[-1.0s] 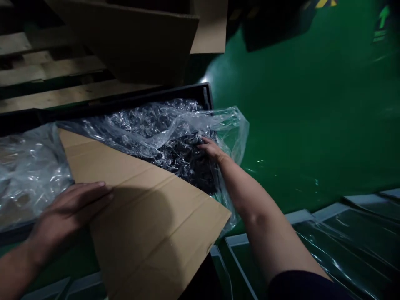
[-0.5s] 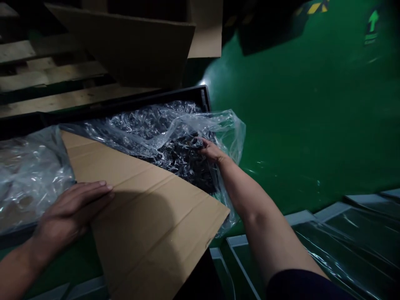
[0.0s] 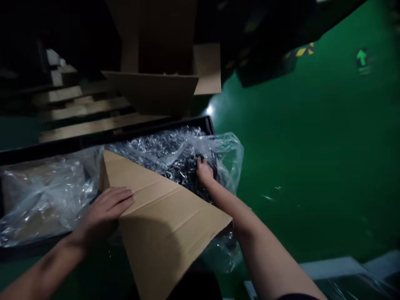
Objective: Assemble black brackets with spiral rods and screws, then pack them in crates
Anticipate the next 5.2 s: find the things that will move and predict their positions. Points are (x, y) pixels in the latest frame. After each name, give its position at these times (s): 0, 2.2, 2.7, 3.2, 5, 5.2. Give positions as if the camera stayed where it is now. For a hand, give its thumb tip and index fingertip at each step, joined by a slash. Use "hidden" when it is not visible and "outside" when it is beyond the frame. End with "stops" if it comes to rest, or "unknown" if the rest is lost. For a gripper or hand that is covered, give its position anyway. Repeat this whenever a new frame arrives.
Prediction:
right hand: (201, 169)/(200, 157) outside outside outside outside outside

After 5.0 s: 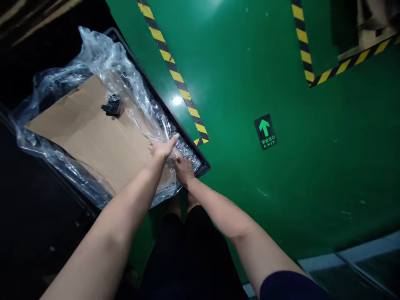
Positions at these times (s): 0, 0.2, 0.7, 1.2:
left hand: (175, 137)/(150, 140) (168, 145)/(146, 141) unknown
right hand: (176, 165)/(173, 155) (173, 164)/(175, 152) (176, 163)/(181, 152) (181, 160)/(184, 153)

